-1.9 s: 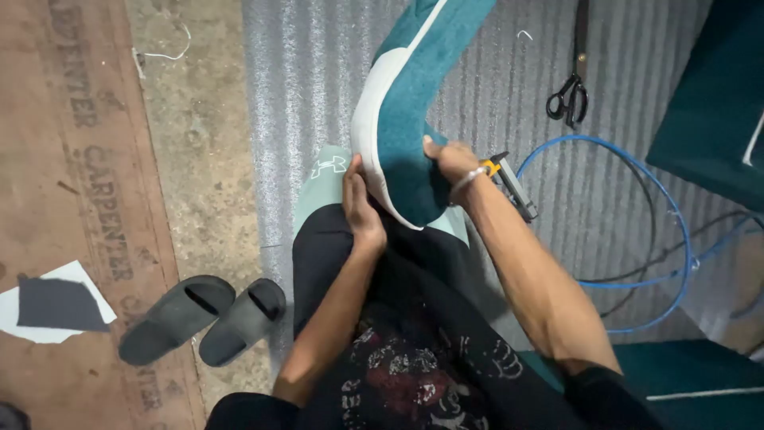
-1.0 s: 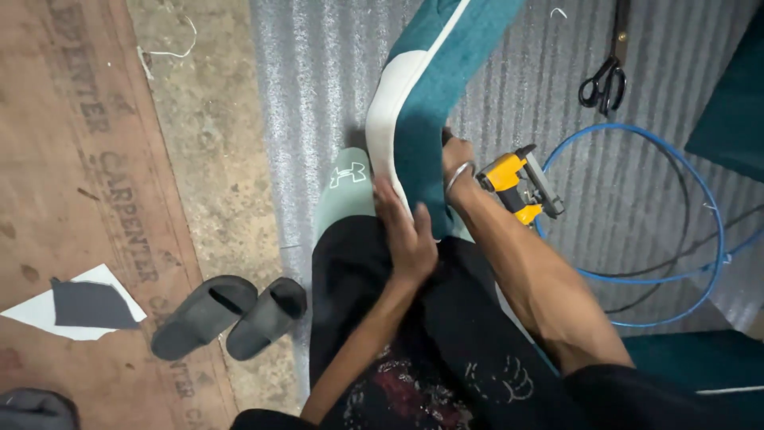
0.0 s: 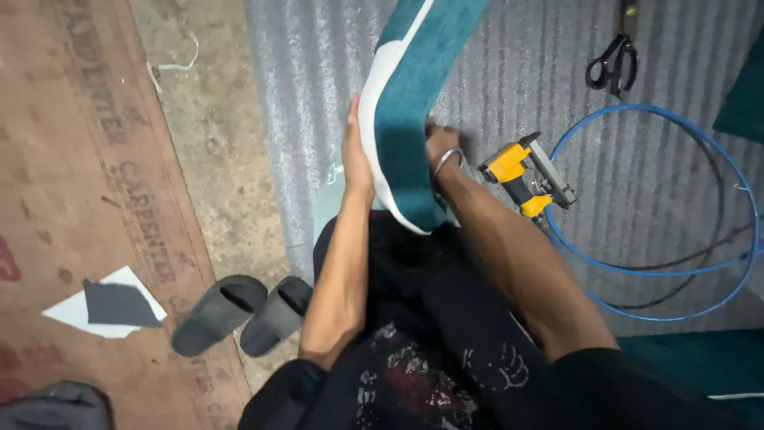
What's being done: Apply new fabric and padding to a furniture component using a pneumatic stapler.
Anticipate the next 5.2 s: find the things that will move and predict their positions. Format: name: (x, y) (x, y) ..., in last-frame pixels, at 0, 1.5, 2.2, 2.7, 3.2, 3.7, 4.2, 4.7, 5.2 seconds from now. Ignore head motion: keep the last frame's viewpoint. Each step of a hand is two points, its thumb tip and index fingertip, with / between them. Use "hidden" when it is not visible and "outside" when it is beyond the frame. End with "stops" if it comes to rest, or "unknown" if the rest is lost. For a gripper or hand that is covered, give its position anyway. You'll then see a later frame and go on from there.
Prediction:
teal upholstered wooden furniture panel with white trim: (412, 81) (467, 16) (462, 29) (472, 47) (426, 79) (412, 97) (418, 101) (410, 77) (420, 51)
yellow pneumatic stapler with blue hose: (525, 176) (526, 142) (551, 169) (535, 102) (491, 129) stops
left hand: (351, 115)/(357, 96) (438, 164)/(472, 137) (445, 164)/(490, 101) (440, 135)/(404, 78) (372, 174)/(359, 155) (357, 145)/(362, 133) (424, 197)/(391, 164) (458, 206)/(482, 172) (467, 196)/(466, 164)
right hand: (408, 133)/(414, 131) (515, 181)/(529, 164) (533, 210)/(499, 181) (513, 141)/(529, 116) (444, 154)/(448, 163) (436, 136)/(427, 158) (414, 158)/(426, 151) (435, 115)/(418, 146) (437, 105)/(411, 118)

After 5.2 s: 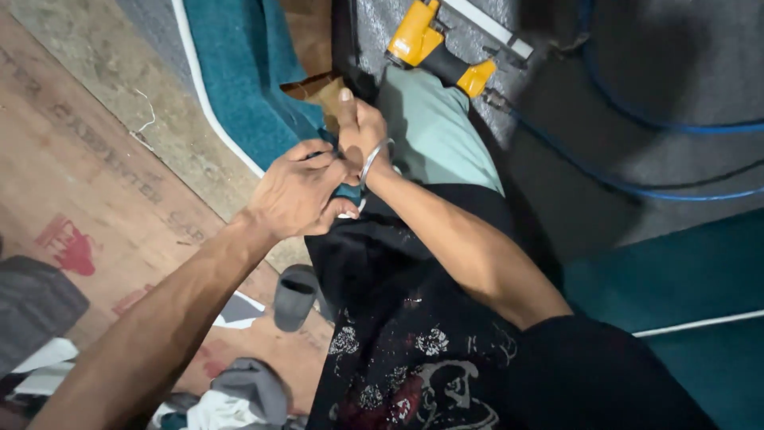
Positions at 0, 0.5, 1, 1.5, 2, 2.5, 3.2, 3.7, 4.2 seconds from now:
teal upholstered wooden furniture panel with white trim: (257, 72) (234, 74) (230, 75) (230, 85) (238, 108) (241, 108) (277, 125) (283, 113) (256, 152)
yellow pneumatic stapler with blue hose: (448, 48) (448, 48) (448, 48) (448, 48) (432, 55) (457, 214) (425, 227) (409, 229) (526, 118)
left hand: (359, 215)/(349, 178) (343, 206)/(362, 180) (357, 213)/(363, 201) (359, 202)/(353, 188) (354, 199)/(343, 175) (341, 193)/(349, 170) (353, 179)/(373, 157) (365, 158)/(372, 154) (193, 178)/(192, 165)
right hand: (344, 90)/(336, 112) (364, 200)/(361, 190) (371, 206)/(375, 190) (364, 215)/(370, 188) (425, 82)/(451, 37) (491, 257)/(464, 232) (446, 281)/(425, 262) (419, 266)/(380, 255) (450, 160)/(466, 128)

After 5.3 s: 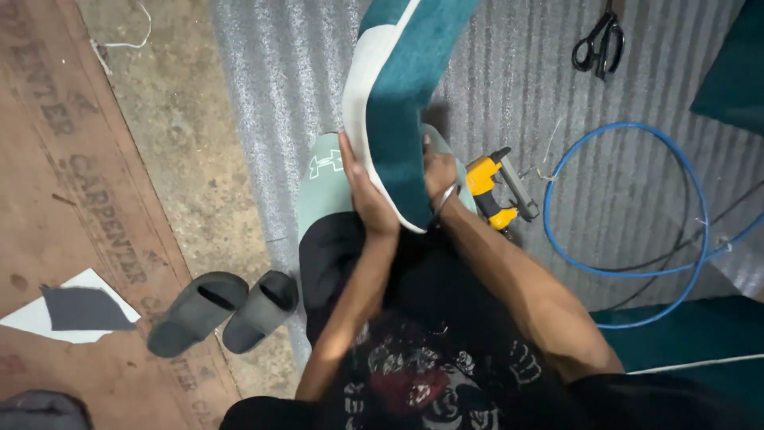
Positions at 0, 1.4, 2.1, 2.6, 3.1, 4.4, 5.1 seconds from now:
teal upholstered wooden furniture panel with white trim: (403, 78) (462, 9) outside outside outside (353, 11) outside
yellow pneumatic stapler with blue hose: (497, 191) (584, 172) (529, 176) (532, 173) (549, 188) (507, 175) (507, 175)
left hand: (354, 164)/(343, 135) (462, 169)/(478, 138) (469, 157)/(493, 104) (475, 177)/(482, 84) (465, 148)/(374, 95) (192, 102)/(185, 88) (336, 95)/(301, 27)
right hand: (413, 152)/(419, 146) (574, 197)/(554, 183) (553, 187)/(493, 200) (536, 196)/(520, 193) (523, 218)/(553, 191) (392, 18)/(376, 20) (381, 21)/(391, 21)

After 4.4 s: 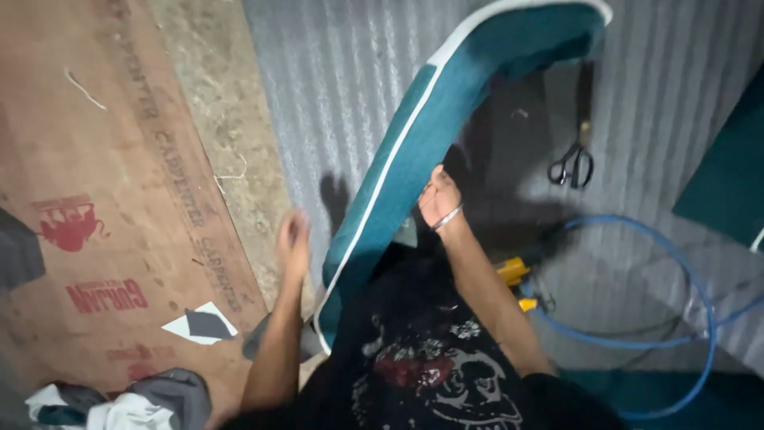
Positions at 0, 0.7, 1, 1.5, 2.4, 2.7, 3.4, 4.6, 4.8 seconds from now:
teal upholstered wooden furniture panel with white trim: (412, 161) (437, 159) (453, 165) (441, 168) (431, 185) (413, 139) (445, 168) (454, 163) (454, 163)
yellow pneumatic stapler with blue hose: (521, 284) (521, 284) (521, 284) (521, 284) (521, 284) (521, 284) (513, 258) (499, 197) (527, 203)
left hand: (304, 224)/(299, 212) (403, 241)/(383, 198) (465, 151)/(448, 109) (420, 221)/(403, 172) (452, 208)/(471, 216) (427, 209)/(442, 198) (425, 212)/(436, 196) (420, 229)/(490, 195) (422, 173)/(415, 127)
right hand: (439, 168)/(428, 170) (431, 166)/(438, 160) (450, 165)/(441, 157) (458, 157)/(442, 152) (450, 159)/(446, 151) (419, 143)/(412, 136) (493, 272)/(507, 264) (486, 214)/(499, 210) (478, 194)/(479, 191)

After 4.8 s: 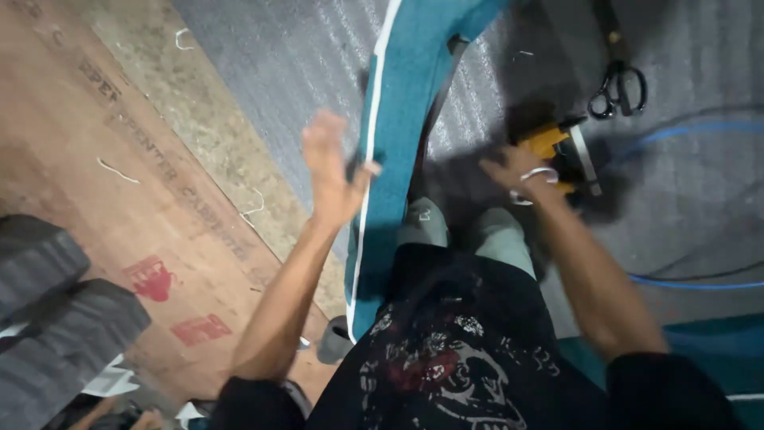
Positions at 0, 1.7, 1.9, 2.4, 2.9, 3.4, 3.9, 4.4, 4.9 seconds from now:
teal upholstered wooden furniture panel with white trim: (398, 137) (384, 159) (387, 159) (409, 139) (399, 162) (393, 151) (393, 158) (393, 158) (381, 170)
yellow pneumatic stapler with blue hose: (557, 153) (538, 162) (538, 162) (538, 162) (519, 169) (428, 207) (449, 183) (523, 170) (523, 170)
right hand: (487, 161)/(493, 156) (406, 113)/(404, 110) (404, 100)/(392, 97) (472, 143)/(488, 136) (509, 189)/(525, 176) (448, 221)/(436, 227) (470, 188)/(440, 184) (458, 106)/(443, 112) (441, 112)/(432, 118)

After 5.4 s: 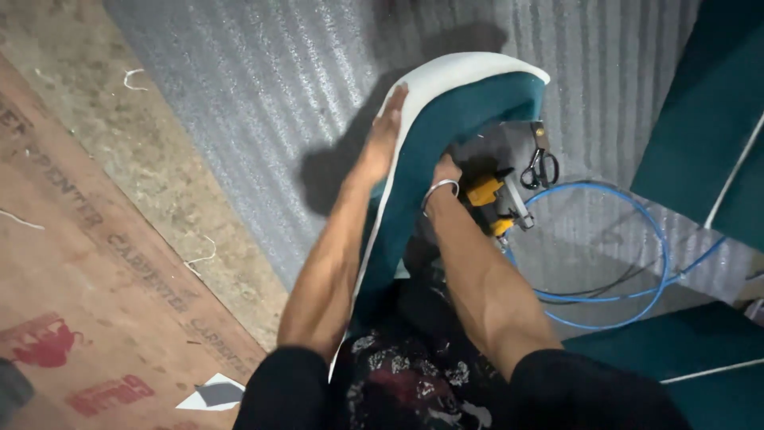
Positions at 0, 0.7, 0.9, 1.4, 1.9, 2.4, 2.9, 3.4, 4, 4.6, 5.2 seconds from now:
teal upholstered wooden furniture panel with white trim: (403, 191) (419, 177) (416, 185) (446, 198) (451, 220) (442, 229) (421, 218) (427, 208) (428, 200) (439, 136) (456, 149)
yellow pneumatic stapler with blue hose: (497, 203) (497, 203) (497, 203) (526, 189) (501, 182) (509, 193) (458, 220) (435, 224) (491, 187) (548, 207) (548, 207)
left hand: (401, 112)/(405, 86) (469, 108)/(455, 50) (442, 159)/(429, 115) (407, 152)/(389, 106) (418, 151)/(408, 106) (418, 147)/(395, 89) (409, 145)/(376, 83) (415, 151)/(381, 92) (425, 140)/(377, 98) (424, 149)/(402, 121) (425, 152)/(409, 128)
right hand: (433, 147)/(436, 153) (417, 135)/(428, 135) (406, 135)/(416, 130) (509, 188)/(521, 180) (480, 188)/(482, 178) (474, 196)/(472, 181) (440, 216)/(419, 213) (425, 218)/(430, 227) (461, 206)/(478, 181) (456, 106)/(451, 109) (535, 84)/(522, 93)

